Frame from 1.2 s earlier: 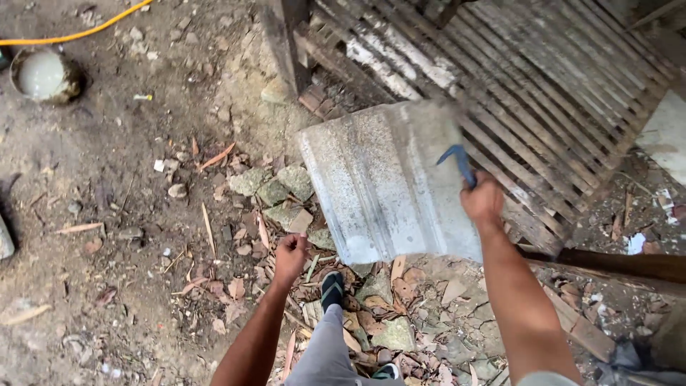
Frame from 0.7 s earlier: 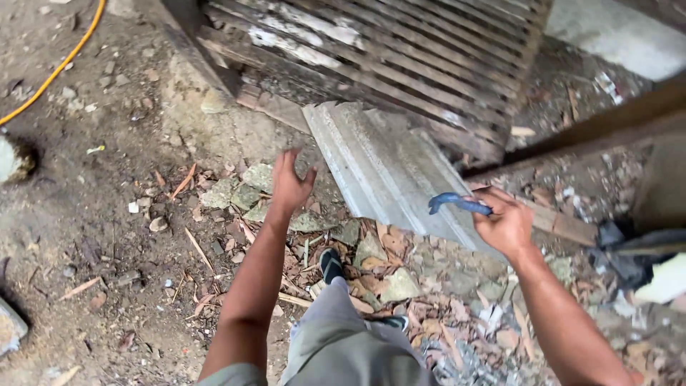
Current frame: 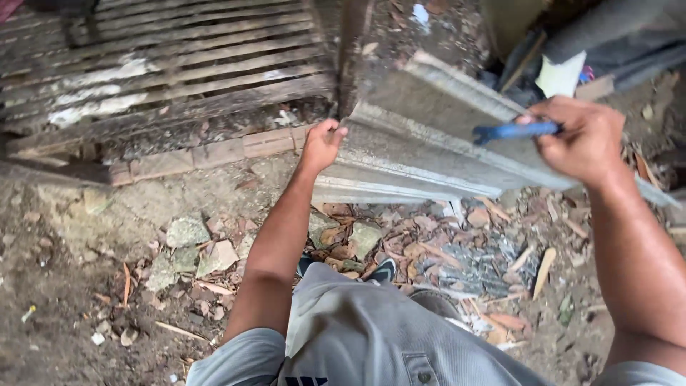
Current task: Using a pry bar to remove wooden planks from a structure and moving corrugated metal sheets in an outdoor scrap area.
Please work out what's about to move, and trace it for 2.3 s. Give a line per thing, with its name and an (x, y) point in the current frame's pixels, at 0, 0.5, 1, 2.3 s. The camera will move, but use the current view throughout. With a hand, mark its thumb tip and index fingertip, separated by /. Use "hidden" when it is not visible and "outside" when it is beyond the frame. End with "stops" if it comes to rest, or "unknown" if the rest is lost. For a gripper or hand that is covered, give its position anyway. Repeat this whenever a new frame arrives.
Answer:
corrugated metal sheet: (445, 142) (588, 191) outside outside
blue pry bar: (523, 130) outside outside outside
left hand: (345, 128)/(338, 127) (509, 111)/(513, 77) (635, 223)/(642, 211) outside
right hand: (538, 123)/(530, 116) outside outside outside

